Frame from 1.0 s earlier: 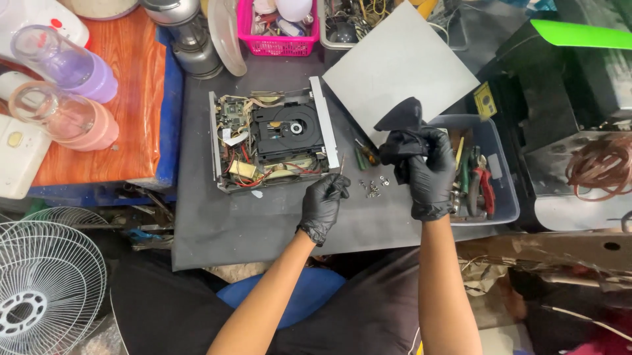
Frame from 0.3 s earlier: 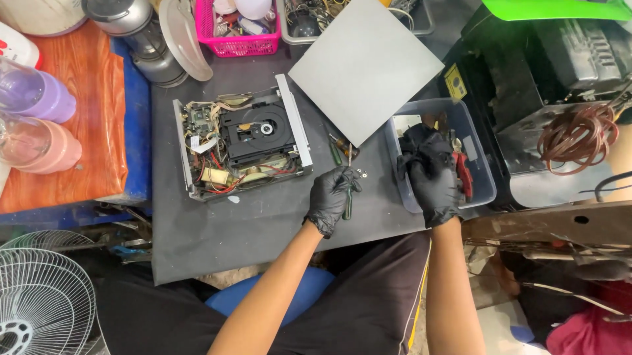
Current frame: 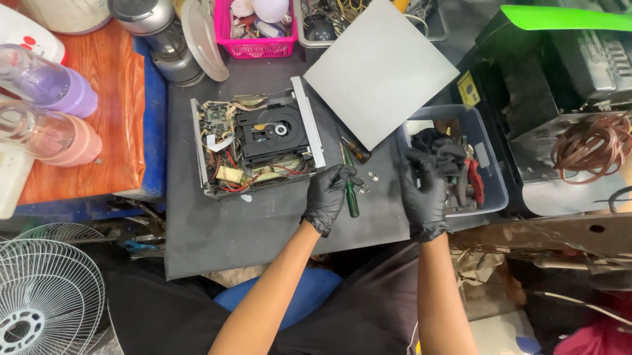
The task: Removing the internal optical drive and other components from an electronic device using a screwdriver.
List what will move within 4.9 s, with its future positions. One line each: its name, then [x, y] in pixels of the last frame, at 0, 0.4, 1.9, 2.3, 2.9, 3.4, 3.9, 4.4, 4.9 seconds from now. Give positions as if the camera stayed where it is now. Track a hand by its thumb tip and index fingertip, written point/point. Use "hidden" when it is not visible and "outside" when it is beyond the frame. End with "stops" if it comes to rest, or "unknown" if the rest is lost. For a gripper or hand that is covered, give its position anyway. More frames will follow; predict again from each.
green-handled screwdriver: [349, 181] [301, 176] [326, 205] [325, 206] [322, 212] [317, 208] [320, 205] [320, 205] [323, 211]
left hand: [349, 169]/[357, 172] [298, 165]/[306, 164] [300, 189]/[300, 181] [302, 192]/[303, 180] [304, 184]/[303, 179] [303, 186]/[303, 181] [300, 190]/[302, 183] [301, 191]/[303, 183] [307, 188]/[309, 174]
right hand: [404, 164]/[404, 153] [310, 201]/[310, 187] [330, 214]/[328, 217] [326, 213]/[320, 218] [327, 212]/[317, 216] [318, 211]/[314, 210] [317, 211]/[319, 201] [318, 211]/[317, 210] [325, 215]/[319, 203]

